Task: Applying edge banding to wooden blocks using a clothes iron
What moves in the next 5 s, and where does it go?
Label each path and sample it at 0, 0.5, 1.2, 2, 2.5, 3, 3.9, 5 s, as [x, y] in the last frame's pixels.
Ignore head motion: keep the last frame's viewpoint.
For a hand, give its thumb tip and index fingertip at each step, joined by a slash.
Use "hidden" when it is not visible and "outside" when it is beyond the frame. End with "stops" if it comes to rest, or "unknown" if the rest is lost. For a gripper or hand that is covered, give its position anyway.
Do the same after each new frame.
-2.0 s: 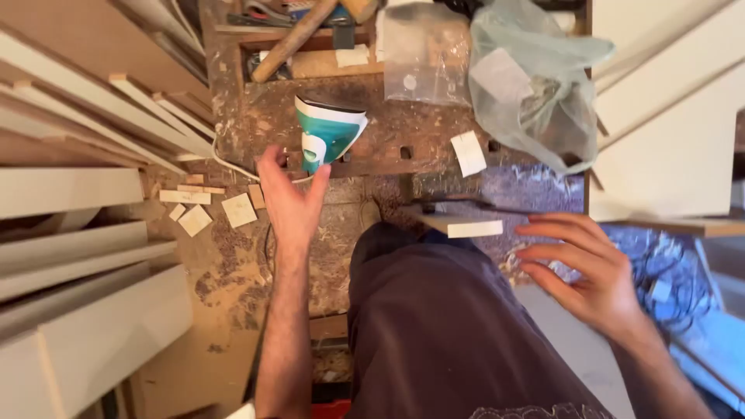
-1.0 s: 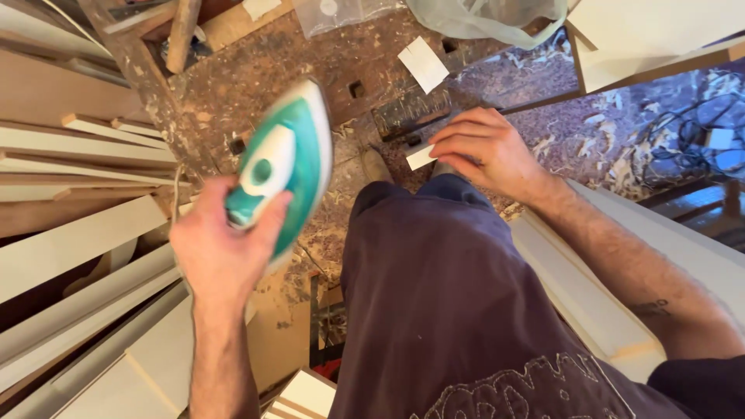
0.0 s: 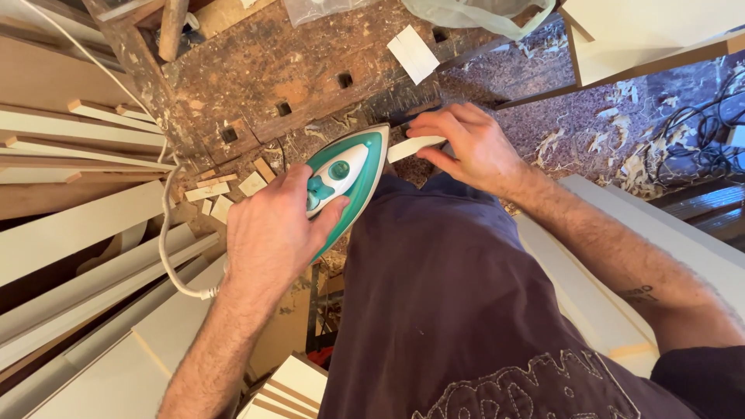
teal and white clothes iron: [340, 182] [351, 176] [363, 172] [377, 158] [400, 145] [442, 120] [455, 109] [448, 121]
long white laminated board: [413, 151] [420, 149] [428, 143] [432, 142] [434, 141] hidden hidden [463, 118]
white edge banding strip: [414, 145] [422, 141] [432, 137] [436, 136] [439, 136] hidden hidden hidden
left hand: [341, 201]/[306, 177] [354, 197]/[322, 176] [360, 192]/[329, 168] [375, 178]/[343, 155] [393, 171]/[363, 144] [428, 144]/[405, 114] [447, 131]/[416, 105] [441, 148]/[406, 109]
right hand: [415, 147]/[415, 128] [414, 148]/[417, 116] [435, 141]/[432, 127] [436, 141]/[436, 127] [429, 142]/[431, 121] [430, 137]/[435, 137] [434, 136]/[437, 138] [438, 134]/[439, 128]

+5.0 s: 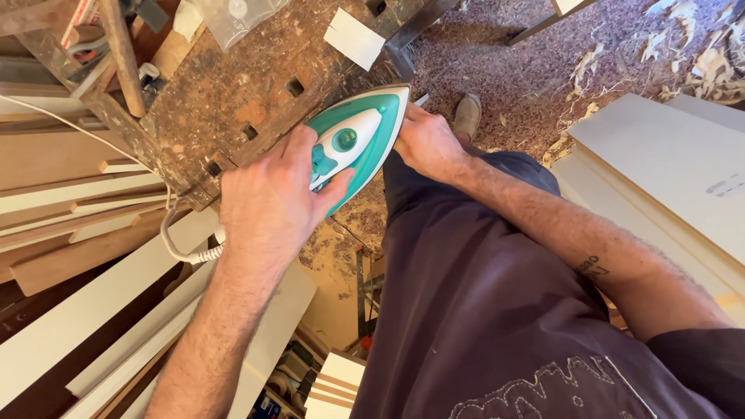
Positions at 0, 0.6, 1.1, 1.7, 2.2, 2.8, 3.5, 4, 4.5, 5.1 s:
teal and white clothes iron: [343, 149] [345, 150] [346, 151] [347, 151] [347, 151] [346, 152] [345, 152] [311, 167] [129, 155] [124, 125]
long white laminated board: [419, 102] [424, 102] [437, 101] [436, 102] [437, 102] [436, 102] [436, 103] [399, 122] [359, 142] [369, 141]
white edge banding strip: hidden hidden hidden hidden hidden hidden hidden [383, 137] [341, 154] [349, 156]
left hand: [356, 172]/[304, 143] [359, 169]/[312, 147] [366, 170]/[323, 145] [366, 170]/[322, 146] [367, 170]/[321, 146] [364, 169]/[320, 147] [362, 169]/[320, 149] [317, 186]/[281, 153] [117, 186]/[90, 176] [120, 148]/[91, 143]
right hand: [389, 132]/[390, 125] [388, 132]/[390, 122] [388, 136]/[397, 123] [392, 138]/[397, 123] [391, 138]/[397, 125] [390, 138]/[397, 124] [390, 137]/[399, 128] [381, 139]/[380, 127] [356, 138]/[353, 125] [400, 140]/[382, 115]

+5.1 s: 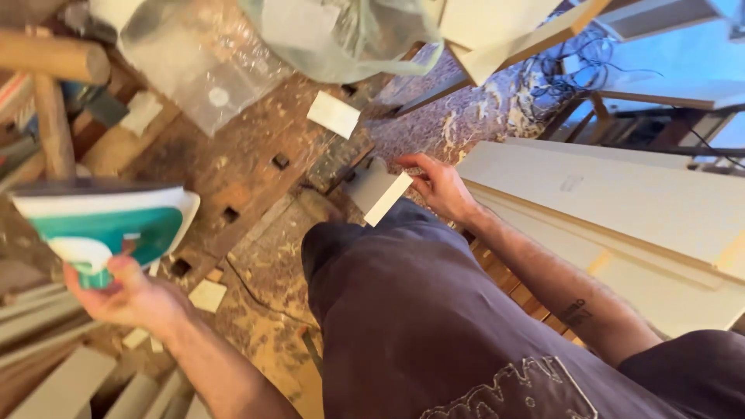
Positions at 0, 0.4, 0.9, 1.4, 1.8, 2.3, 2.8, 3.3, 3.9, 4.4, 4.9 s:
teal and white clothes iron: [107, 226] [114, 250] [122, 243] stops
long white laminated board: [376, 191] [379, 189] [379, 189] [379, 189] [379, 189] [379, 189] [379, 189] [379, 189] [400, 154] [399, 153] [388, 176]
wooden block with drilled holes: hidden hidden hidden hidden hidden outside [385, 227] [400, 208] [426, 153] [422, 161] [373, 231]
clear plastic zip bag: [209, 64] [209, 64] [209, 64] [209, 64] outside outside hidden hidden hidden hidden hidden
left hand: [113, 252]/[73, 254] [130, 288]/[83, 279] [211, 284]/[202, 290] [270, 126]/[255, 85] [213, 16]/[198, 3] outside [381, 224]/[379, 186] [441, 225]/[356, 168] [426, 177]/[405, 116] [418, 176]/[399, 122] [385, 236]/[350, 188]
right hand: [418, 179]/[400, 162] [459, 123]/[448, 113] [457, 0]/outside [401, 105]/[389, 104] [458, 110]/[447, 112] [476, 158]/[464, 154] [413, 231]/[406, 179] [439, 198]/[439, 138] [413, 174]/[411, 174] [417, 179]/[412, 177] [412, 180]/[402, 170]

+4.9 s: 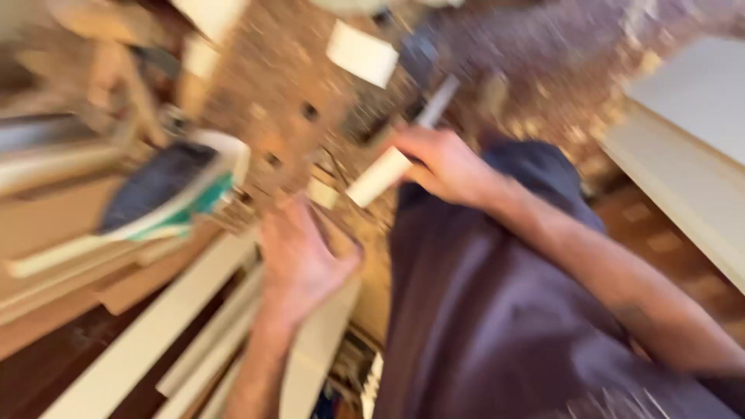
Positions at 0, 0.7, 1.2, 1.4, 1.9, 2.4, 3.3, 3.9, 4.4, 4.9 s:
long white laminated board: [407, 142] [398, 138] [409, 137] [423, 116] [397, 159] [424, 122] [394, 163] [425, 141] [449, 125] [398, 196]
white edge banding strip: [378, 177] [379, 160] [392, 159] [390, 163] [385, 175] [386, 176] [386, 179] hidden hidden [393, 216]
wooden block with drilled holes: [329, 229] [345, 166] [369, 164] [388, 150] [341, 195] [389, 154] [286, 78] [279, 86] stops
left hand: [348, 235]/[298, 184] [355, 185]/[319, 125] [382, 173]/[330, 118] [383, 174]/[353, 116] [362, 215]/[305, 185] [386, 185]/[348, 128] [307, 107]/[223, 50] [451, 169]/[388, 116] [476, 164]/[436, 151] [295, 267]/[305, 245]
right hand: [384, 176]/[384, 156] [376, 163]/[373, 153] [393, 173]/[381, 161] [386, 165]/[385, 161] [385, 179]/[381, 163] [389, 177]/[374, 161] [390, 184]/[380, 169] [419, 209]/[411, 198] [436, 193]/[435, 182] [392, 220]/[385, 202]

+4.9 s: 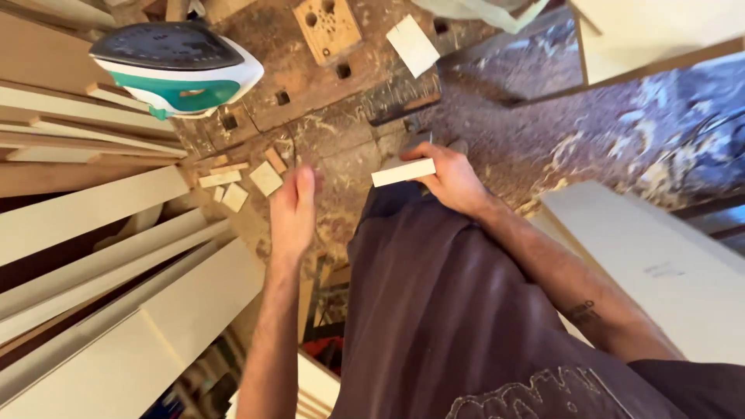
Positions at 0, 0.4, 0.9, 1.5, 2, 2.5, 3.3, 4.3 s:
long white laminated board: [402, 166] [542, 131] [412, 244] [360, 186] [378, 177] [397, 166] [384, 142] [412, 138]
left hand: [314, 169]/[318, 164] [328, 230]/[298, 198] [283, 266]/[261, 253] [363, 227]/[359, 177] [395, 219]/[390, 217] [327, 200]/[320, 150] [352, 190]/[345, 127] [359, 152]/[367, 132]
right hand: [405, 172]/[405, 156] [593, 136]/[610, 125] outside [346, 266]/[354, 177] [353, 194]/[356, 173] [355, 179]/[362, 162] [357, 155]/[358, 137] [367, 150]/[376, 136]

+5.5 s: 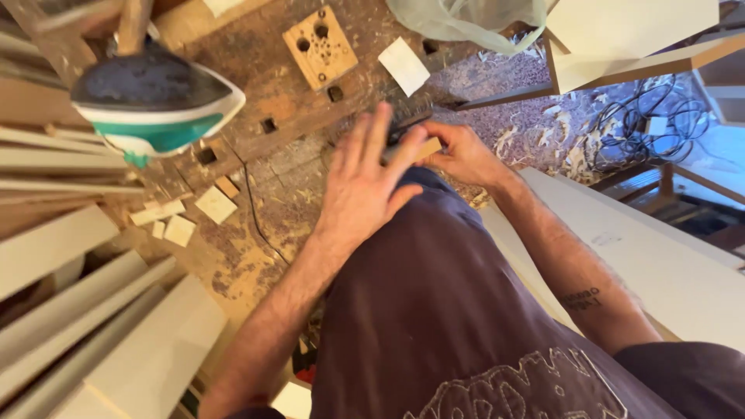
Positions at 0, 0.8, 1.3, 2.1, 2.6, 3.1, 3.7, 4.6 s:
teal and white clothes iron: [155, 105] [155, 105] [155, 105] [181, 114] [313, 189] [351, 186] [364, 183] [406, 155]
long white laminated board: [427, 149] [406, 154] [406, 154] [406, 154] [412, 164] [413, 157] [421, 156] [441, 132]
white edge banding strip: [410, 63] [407, 65] [415, 58] [426, 157] [419, 160] [424, 155] [432, 152] hidden
left hand: [423, 191]/[425, 133] [302, 213]/[299, 196] [208, 206]/[195, 196] [185, 149]/[142, 143] [341, 211]/[317, 151] [371, 218]/[363, 163] [378, 211]/[377, 162] [433, 176]/[440, 124]
right hand: [412, 161]/[409, 141] [396, 82]/[410, 66] [412, 87]/[417, 71] [433, 165]/[428, 149] [435, 165]/[431, 150] [438, 163]/[438, 127] [438, 169]/[446, 116] [436, 147]/[435, 147]

